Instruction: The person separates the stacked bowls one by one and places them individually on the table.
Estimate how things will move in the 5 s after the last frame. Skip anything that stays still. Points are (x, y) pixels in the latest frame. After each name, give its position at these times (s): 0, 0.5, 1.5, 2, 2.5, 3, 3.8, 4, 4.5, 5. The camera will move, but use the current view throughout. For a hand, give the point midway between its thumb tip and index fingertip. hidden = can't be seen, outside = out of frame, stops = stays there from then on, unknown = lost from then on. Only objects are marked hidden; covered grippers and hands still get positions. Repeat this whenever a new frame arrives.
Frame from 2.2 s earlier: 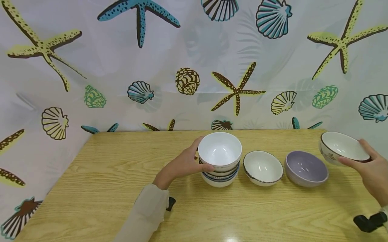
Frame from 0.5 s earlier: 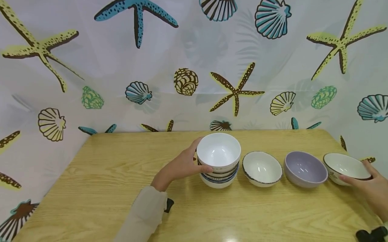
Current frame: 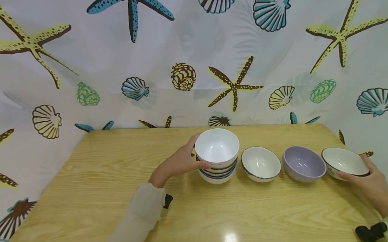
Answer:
right hand: (324, 157) (327, 160) (328, 151) (313, 147) (293, 142) (270, 141) (240, 140) (234, 140) (220, 140) (209, 141)

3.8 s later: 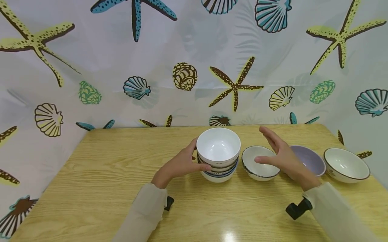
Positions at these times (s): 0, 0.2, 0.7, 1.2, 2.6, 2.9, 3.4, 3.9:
white bowl: (218, 147) (218, 147) (218, 147) (218, 147) (220, 144) (222, 140) (228, 141) (231, 152)
right hand: (241, 139) (235, 139) (221, 139) (210, 140) (211, 139) (213, 136) (219, 137) (222, 146)

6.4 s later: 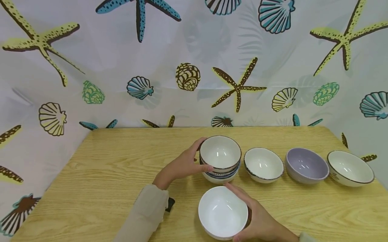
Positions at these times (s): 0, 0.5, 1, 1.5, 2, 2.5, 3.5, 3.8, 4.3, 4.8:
cream bowl with dark rim: (220, 154) (220, 154) (220, 154) (220, 154) (220, 154) (220, 154) (220, 154) (219, 154) (224, 148) (241, 145)
right hand: (215, 199) (216, 200) (219, 195) (221, 181) (223, 160) (215, 149) (211, 149) (211, 149) (215, 144) (230, 142)

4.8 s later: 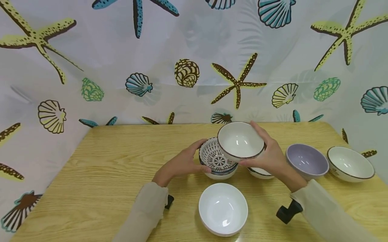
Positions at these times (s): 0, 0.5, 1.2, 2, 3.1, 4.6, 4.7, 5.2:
cream bowl with dark rim: (241, 142) (256, 158) (272, 180) (278, 194) (280, 205) (276, 206) stops
right hand: (230, 139) (243, 154) (260, 174) (264, 188) (267, 195) (266, 175) (264, 172) (248, 156)

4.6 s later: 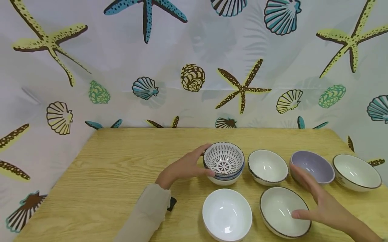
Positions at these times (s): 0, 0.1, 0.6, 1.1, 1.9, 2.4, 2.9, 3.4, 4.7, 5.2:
black-and-white patterned bowl: (224, 160) (224, 160) (224, 160) (224, 160) (224, 160) (224, 160) (224, 161) (223, 160) (233, 151) (253, 151)
right hand: (272, 181) (269, 178) (253, 162) (234, 151) (218, 154) (214, 154) (214, 154) (214, 154) (223, 147) (241, 147)

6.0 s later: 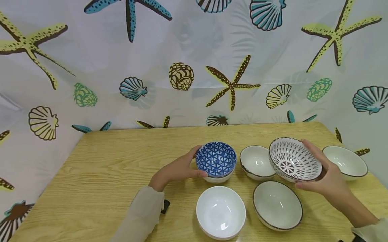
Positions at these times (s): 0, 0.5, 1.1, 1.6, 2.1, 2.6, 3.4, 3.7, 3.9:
black-and-white patterned bowl: (295, 160) (315, 172) (327, 190) (329, 199) (327, 201) stops
right hand: (279, 157) (297, 168) (307, 183) (309, 187) (307, 191) (308, 192) (312, 191) (312, 189) (313, 186)

